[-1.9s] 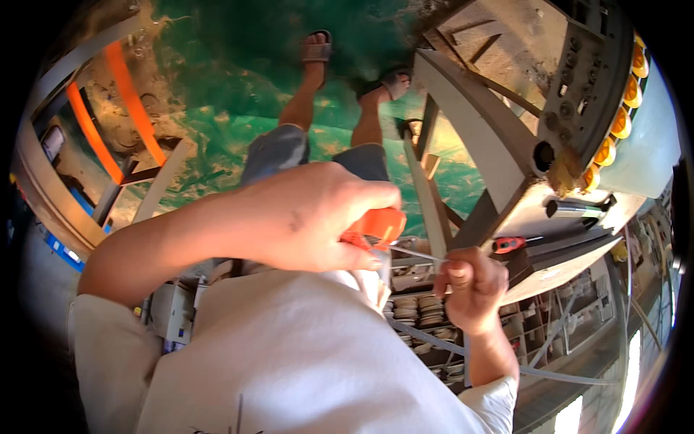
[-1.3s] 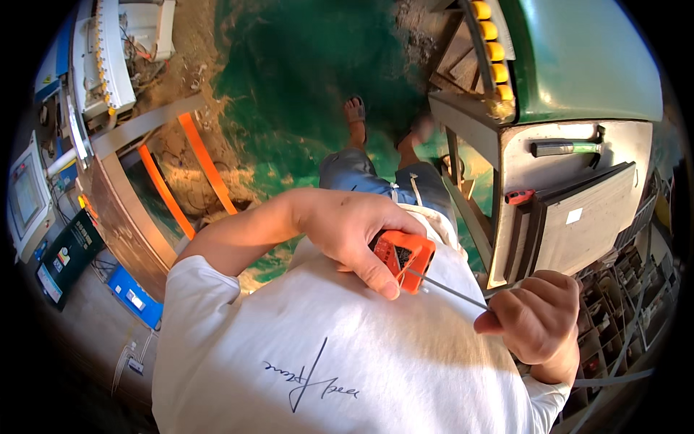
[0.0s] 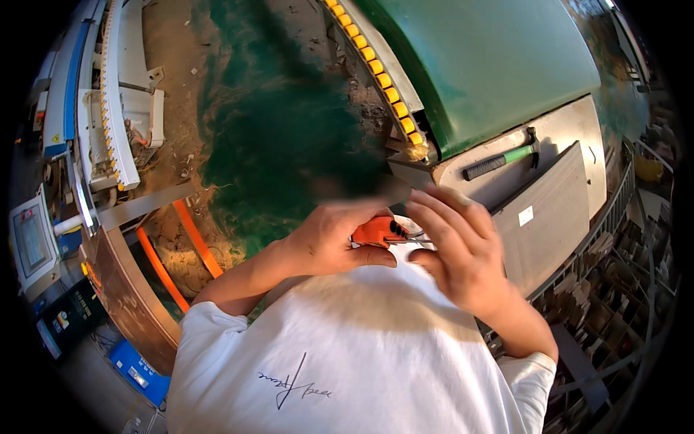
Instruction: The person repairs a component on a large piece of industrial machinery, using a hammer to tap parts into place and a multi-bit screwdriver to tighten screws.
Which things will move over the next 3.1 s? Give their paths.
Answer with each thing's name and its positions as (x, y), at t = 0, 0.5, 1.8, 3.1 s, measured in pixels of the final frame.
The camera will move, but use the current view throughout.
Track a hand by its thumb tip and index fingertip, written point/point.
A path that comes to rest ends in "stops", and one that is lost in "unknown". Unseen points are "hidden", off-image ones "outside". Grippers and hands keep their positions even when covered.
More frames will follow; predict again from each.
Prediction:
orange hex key holder set: (378, 231) (366, 208) (334, 184) (404, 38)
left hand: (393, 262)/(390, 220) (376, 234)/(380, 200) (342, 199)/(342, 183) (404, 38)/(401, 43)
right hand: (404, 255)/(416, 206) (421, 197)/(452, 146) (442, 211)/(452, 204) (448, 158)/(460, 142)

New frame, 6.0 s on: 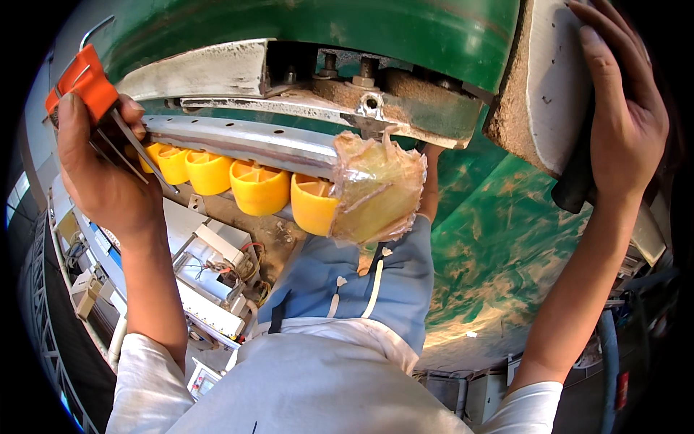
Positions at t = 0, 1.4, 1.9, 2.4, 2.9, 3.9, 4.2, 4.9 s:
orange hex key holder set: (83, 89) (90, 105) (93, 147) (93, 155) (96, 114) (134, 59) (143, 47) (146, 48)
left hand: (67, 126)/(107, 93) (69, 137)/(111, 98) (75, 176)/(113, 128) (76, 183)/(118, 139) (90, 135)/(102, 93) (129, 61)/(153, 69) (137, 53)/(160, 61) (136, 50)/(164, 55)
right hand: (595, 41)/(577, 11) (608, 49)/(590, 22) (612, 61)/(592, 36) (614, 61)/(593, 34) (602, 50)/(584, 28) (603, 161)/(624, 137) (587, 163)/(606, 138) (561, 98)/(592, 71)

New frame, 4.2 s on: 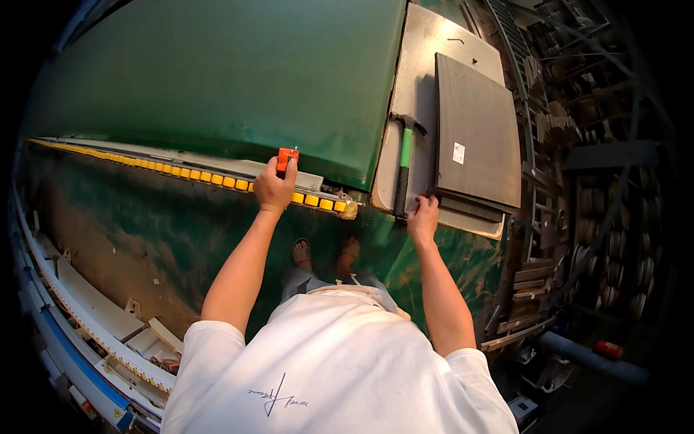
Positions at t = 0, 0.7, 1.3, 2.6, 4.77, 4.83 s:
orange hex key holder set: (287, 158) (290, 160) (289, 159) (337, 365) outside outside
green and black claw hammer: (404, 161) (404, 161) (404, 161) (353, 339) outside outside
red-handled screwdriver: hidden (424, 188) (415, 189) (389, 364) outside outside
left hand: (293, 160)/(285, 166) (296, 160)/(288, 165) (296, 160)/(286, 167) (362, 363)/(345, 354) outside outside
right hand: (415, 209)/(420, 197) (396, 191)/(405, 177) (390, 200)/(409, 194) (432, 371)/(421, 354) outside outside

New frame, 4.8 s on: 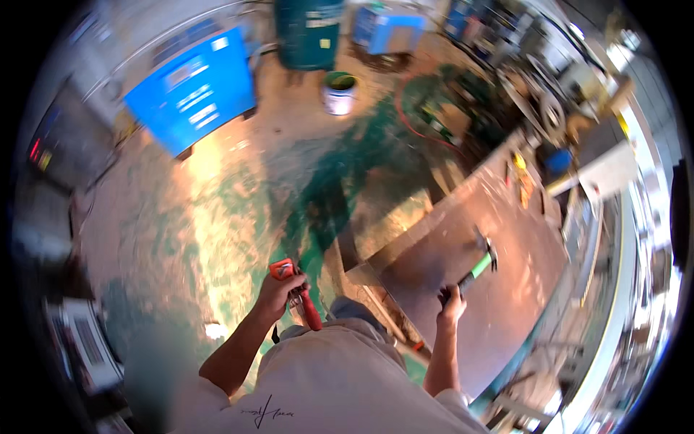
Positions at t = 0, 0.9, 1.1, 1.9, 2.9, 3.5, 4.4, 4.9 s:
orange hex key holder set: (283, 270) (327, 107) (395, 106) (482, 117) hidden (409, 17) (474, 27) (503, 35)
green and black claw hammer: (474, 272) (490, 218) (498, 220) (514, 167) hidden hidden hidden hidden
red-handled screwdriver: (309, 308) (332, 132) (391, 128) (492, 141) hidden (433, 20) (476, 30) (503, 38)
left hand: (304, 285)/(302, 283) (338, 117)/(336, 115) (401, 116)/(400, 114) (484, 122)/(483, 122) (413, 47)/(411, 49) (414, 18)/(412, 20) (477, 27)/(476, 29) (505, 35)/(504, 37)
right hand: (453, 288)/(450, 289) (471, 226)/(468, 240) (469, 224)/(468, 234) (494, 139)/(490, 142) (448, 5)/(450, 7) (432, 18)/(431, 20) (473, 28)/(476, 30) (501, 37)/(504, 38)

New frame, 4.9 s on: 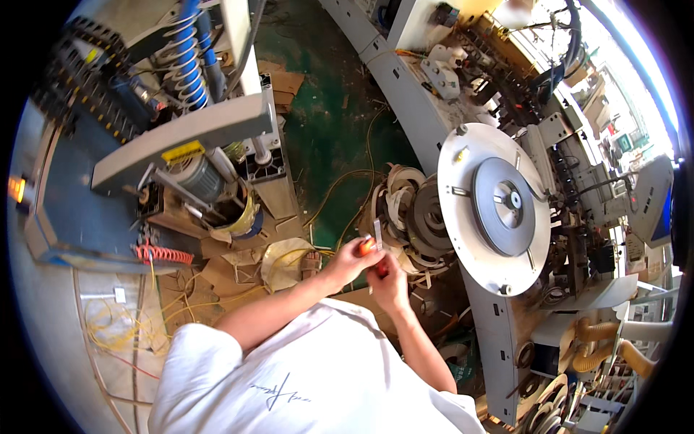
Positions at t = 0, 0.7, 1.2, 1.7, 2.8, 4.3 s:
orange hex key holder set: (367, 246) (376, 65) (339, 13) outside outside outside
red-handled screwdriver: (382, 264) (386, 83) (348, 22) outside outside outside
left hand: (383, 252)/(379, 249) (382, 63)/(383, 72) (344, 14)/(344, 16) outside outside outside
right hand: (372, 270)/(377, 251) (382, 85)/(384, 75) (344, 19)/(345, 24) outside outside outside

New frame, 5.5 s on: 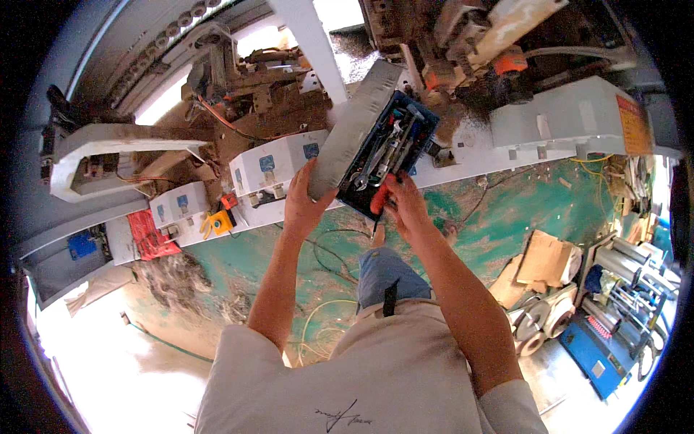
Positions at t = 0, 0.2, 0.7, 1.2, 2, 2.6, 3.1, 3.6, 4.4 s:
red-handled screwdriver: (383, 194) (373, 154) hidden hidden hidden hidden hidden hidden hidden
blue toolbox with grey lid: (374, 141) (382, 147) (431, 174) hidden hidden hidden hidden hidden hidden
left hand: (335, 190)/(314, 159) (340, 197)/(315, 171) (474, 243)/(459, 242) (518, 212)/(519, 205) (636, 205)/(635, 199) (665, 184)/(665, 183) (669, 188)/(668, 184) (669, 218)/(668, 212) (670, 212)/(670, 210)
right hand: (390, 185)/(389, 183) (410, 224)/(413, 211) (521, 307)/(520, 304) (552, 298)/(554, 296) (610, 263)/(609, 264) (654, 227)/(652, 226) (646, 239)/(644, 238) (669, 233)/(668, 232) (675, 219)/(675, 215)

